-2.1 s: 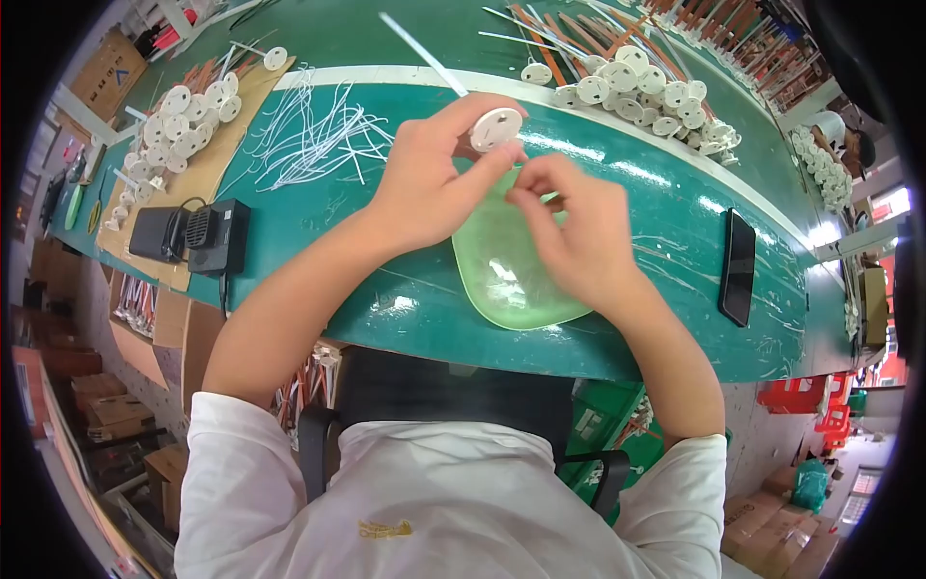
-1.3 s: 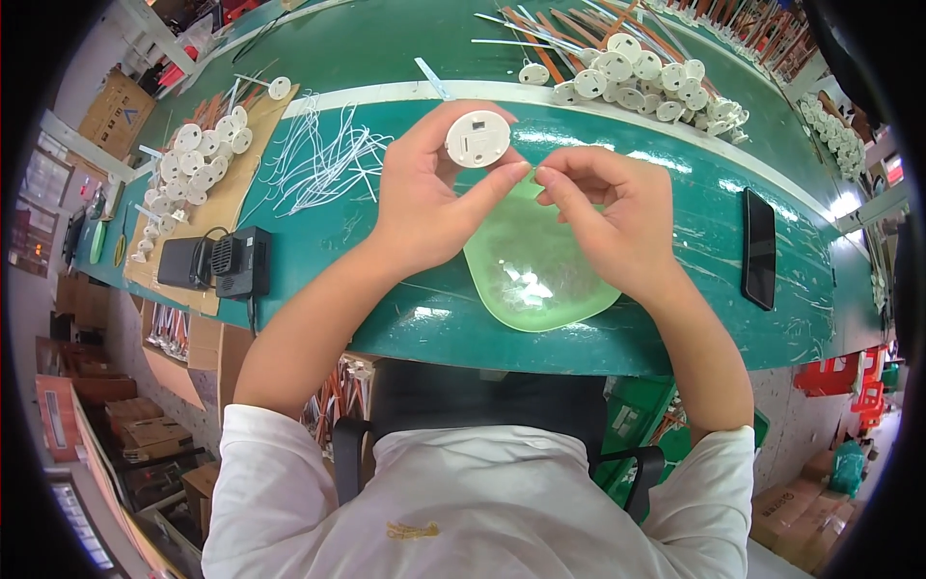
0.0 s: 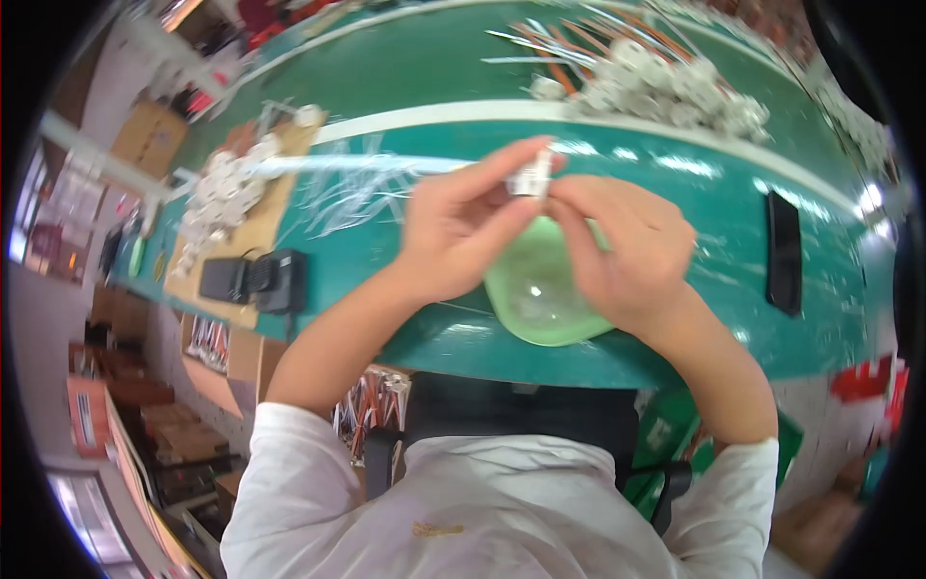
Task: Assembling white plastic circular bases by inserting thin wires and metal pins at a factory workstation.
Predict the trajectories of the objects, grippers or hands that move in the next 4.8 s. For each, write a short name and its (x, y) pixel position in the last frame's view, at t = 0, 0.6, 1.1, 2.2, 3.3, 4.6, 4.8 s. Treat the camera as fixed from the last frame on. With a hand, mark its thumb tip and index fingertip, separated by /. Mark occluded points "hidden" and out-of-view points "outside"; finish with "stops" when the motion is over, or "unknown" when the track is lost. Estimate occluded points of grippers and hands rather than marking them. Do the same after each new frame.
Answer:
white round base with LED strip: (535, 174) (194, 150) hidden hidden hidden hidden hidden
white round base with LED strip: hidden hidden hidden (613, 130) (568, 201) (523, 148) (527, 148)
left hand: (537, 206)/(544, 136) (202, 139)/(204, 143) (207, 181)/(217, 157) (610, 135)/(594, 129) (564, 222)/(604, 169) (544, 160)/(552, 133) (534, 147)/(550, 117)
right hand: (567, 198)/(560, 182) (570, 207)/(565, 191) (550, 217)/(549, 203) (635, 133)/(653, 116) (579, 203)/(585, 182) (560, 238)/(551, 227) (576, 198)/(567, 172)

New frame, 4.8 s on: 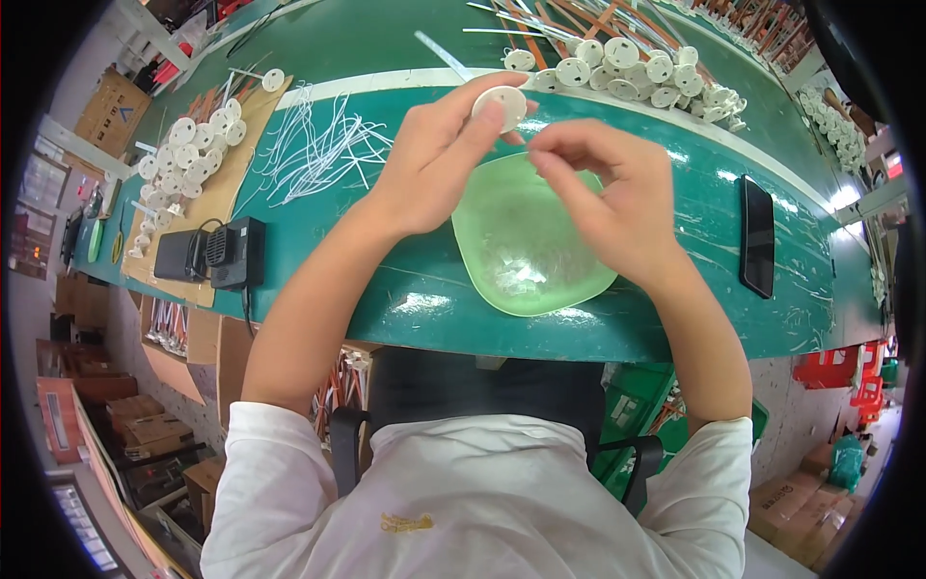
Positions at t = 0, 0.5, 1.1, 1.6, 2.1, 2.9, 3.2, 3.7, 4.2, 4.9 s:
white round base with LED strip: (499, 109) (522, 99) (527, 107) (532, 120) (526, 115) hidden hidden hidden hidden hidden
left hand: (508, 106)/(525, 79) (503, 104)/(538, 51) (524, 131)/(525, 65) (526, 142)/(538, 67) (513, 126)/(531, 68) (216, 49)/(217, 33) (164, 117)/(159, 100) (476, 51)/(463, 54) (513, 112)/(510, 107) (506, 122)/(500, 109)
right hand: (549, 161)/(540, 134) (575, 128)/(576, 107) (573, 165)/(543, 153) (559, 149)/(565, 139) (554, 147)/(563, 133) (585, 132)/(581, 140) (571, 147)/(570, 154) (571, 169)/(587, 179) (614, 62)/(594, 37) (587, 84)/(583, 59)

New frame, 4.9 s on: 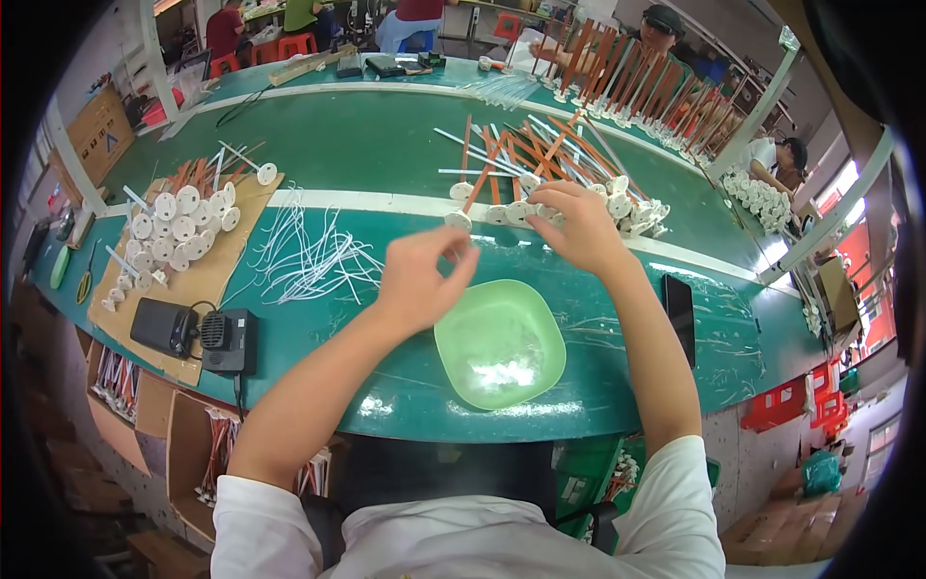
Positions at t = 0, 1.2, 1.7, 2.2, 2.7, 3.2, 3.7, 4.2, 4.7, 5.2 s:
white round base with LED strip: (457, 224) (483, 298) (484, 287) (472, 262) (474, 265) (470, 264) (475, 273) (453, 254) (455, 265) (500, 261)
left hand: (475, 257)/(470, 245) (499, 318)/(508, 275) (502, 297)/(513, 271) (488, 275)/(487, 257) (495, 281)/(495, 262) (498, 277)/(492, 263) (503, 305)/(502, 272) (491, 281)/(485, 251) (489, 286)/(487, 259) (494, 277)/(508, 216)
right hand: (539, 221)/(537, 200) (504, 306)/(497, 292) (509, 291)/(499, 271) (501, 372)/(491, 355) (508, 348)/(507, 340) (510, 324)/(502, 314) (509, 309)/(513, 307) (505, 298)/(504, 291) (511, 287)/(507, 284) (535, 286)/(538, 284)

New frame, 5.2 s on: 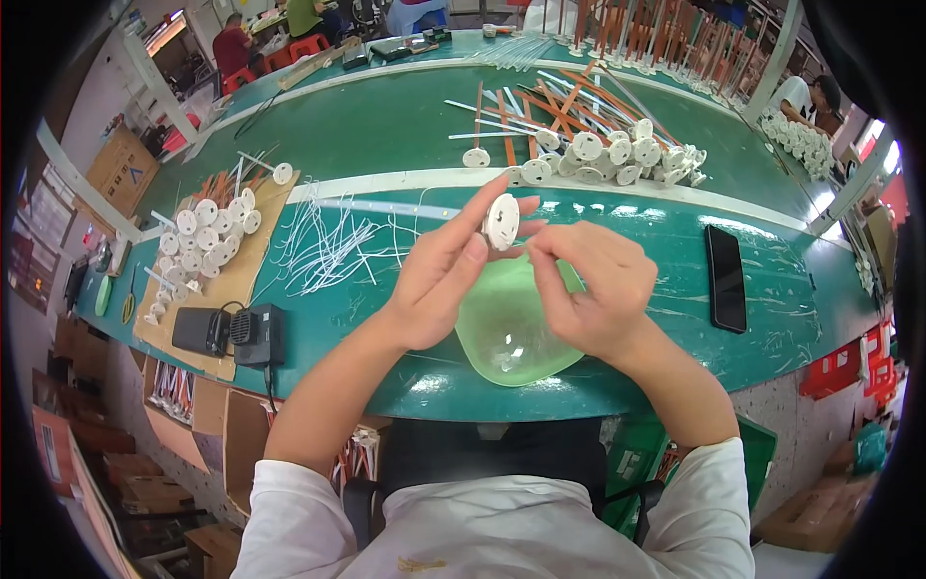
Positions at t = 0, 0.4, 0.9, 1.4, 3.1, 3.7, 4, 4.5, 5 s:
white round base with LED strip: (502, 221) (505, 239) (502, 229) (199, 179) hidden hidden hidden hidden hidden
white round base with LED strip: (476, 158) (476, 158) (476, 158) (476, 158) (506, 250) (509, 237) (477, 208) (473, 219) (464, 224)
left hand: (493, 239)/(508, 172) (506, 263)/(518, 193) (509, 260)/(517, 190) (215, 176)/(212, 178) (517, 259)/(526, 210) (523, 250)/(529, 205) (494, 215)/(496, 194) (493, 225)/(498, 206) (486, 227)/(492, 209)
right hand: (546, 246)/(546, 242) (536, 256)/(540, 248) (531, 250)/(525, 242) (527, 245)/(544, 248) (525, 247)/(526, 231) (531, 236)/(521, 218) (527, 247)/(521, 231) (503, 298)/(501, 291) (517, 344)/(508, 322)

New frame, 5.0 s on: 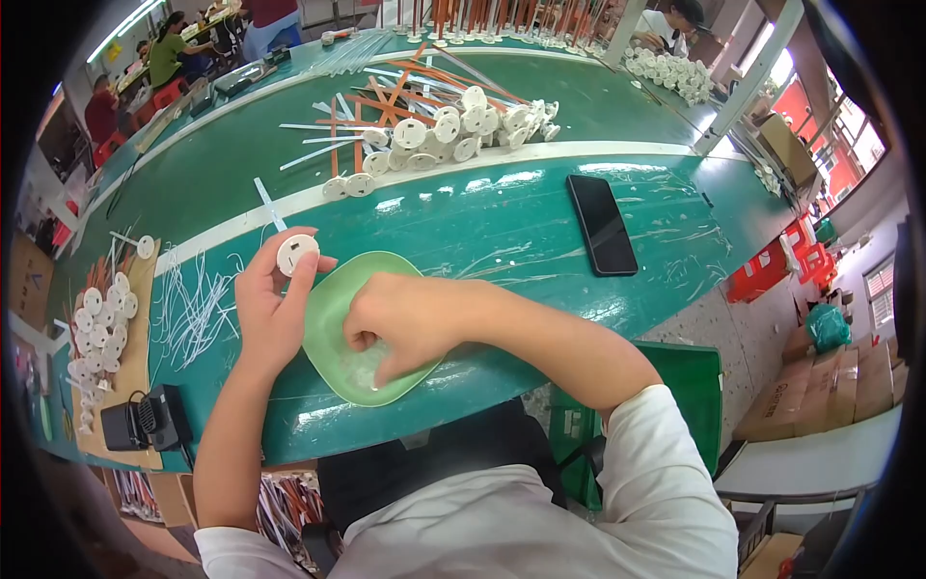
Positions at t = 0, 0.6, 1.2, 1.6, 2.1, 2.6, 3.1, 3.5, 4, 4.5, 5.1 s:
white round base with LED strip: (298, 255) (300, 257) (282, 262) (276, 263) (276, 259) (274, 258) (278, 267) (278, 274) (277, 272) (279, 270) (274, 257)
left hand: (315, 253)/(318, 232) (319, 256)/(322, 238) (326, 272)/(306, 232) (321, 269)/(302, 234) (322, 266)/(302, 230) (319, 266)/(300, 230) (327, 275)/(306, 237) (326, 275)/(307, 244) (321, 273)/(304, 243) (322, 273)/(306, 242) (319, 270)/(302, 224)
right hand: (385, 359)/(371, 339) (365, 338)/(358, 337) (339, 269)/(337, 266) (336, 263)/(333, 260) (346, 265)/(338, 249) (352, 254)/(334, 243) (338, 270)/(337, 260) (334, 271)/(331, 264) (346, 260)/(345, 254) (346, 265)/(344, 259) (349, 258)/(347, 253)

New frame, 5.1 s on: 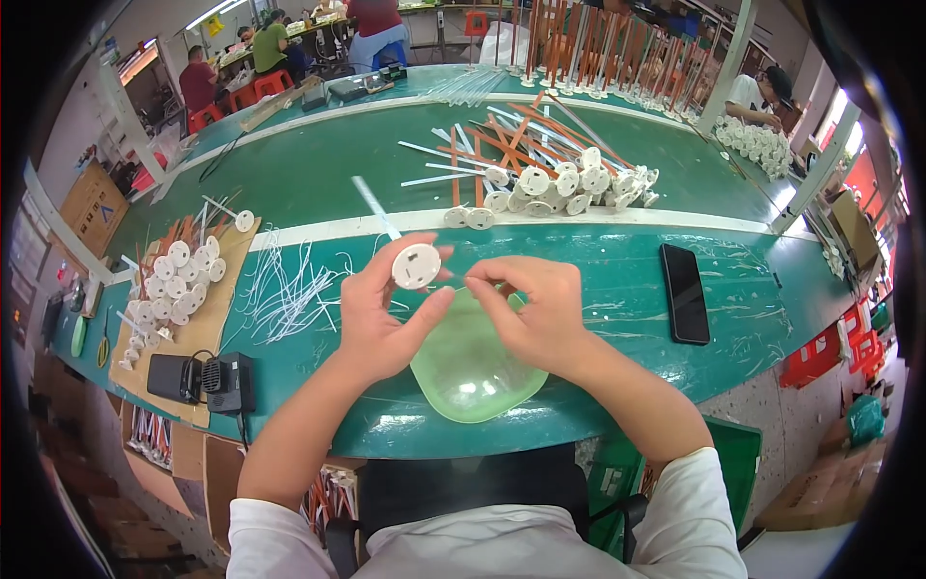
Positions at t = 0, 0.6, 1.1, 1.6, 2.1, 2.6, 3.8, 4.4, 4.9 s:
white round base with LED strip: (417, 266) (453, 269) (458, 277) (448, 278) (396, 218) hidden hidden hidden hidden
white round base with LED strip: (457, 217) (457, 217) (457, 217) (457, 217) (457, 217) (457, 217) (435, 219) (446, 309) (441, 315)
left hand: (446, 288)/(439, 242) (455, 295)/(459, 240) (456, 306)/(464, 251) (445, 305)/(453, 251) (390, 244)/(399, 202) (153, 224)/(157, 216) (444, 229)/(441, 211) (454, 316)/(461, 284) (456, 322)/(464, 288)
right hand: (478, 284)/(476, 279) (485, 281)/(484, 278) (479, 294)/(477, 286) (469, 298)/(467, 290) (471, 284)/(469, 271) (457, 315)/(455, 309) (459, 328)/(462, 322) (459, 314)/(458, 297) (468, 312)/(461, 299)

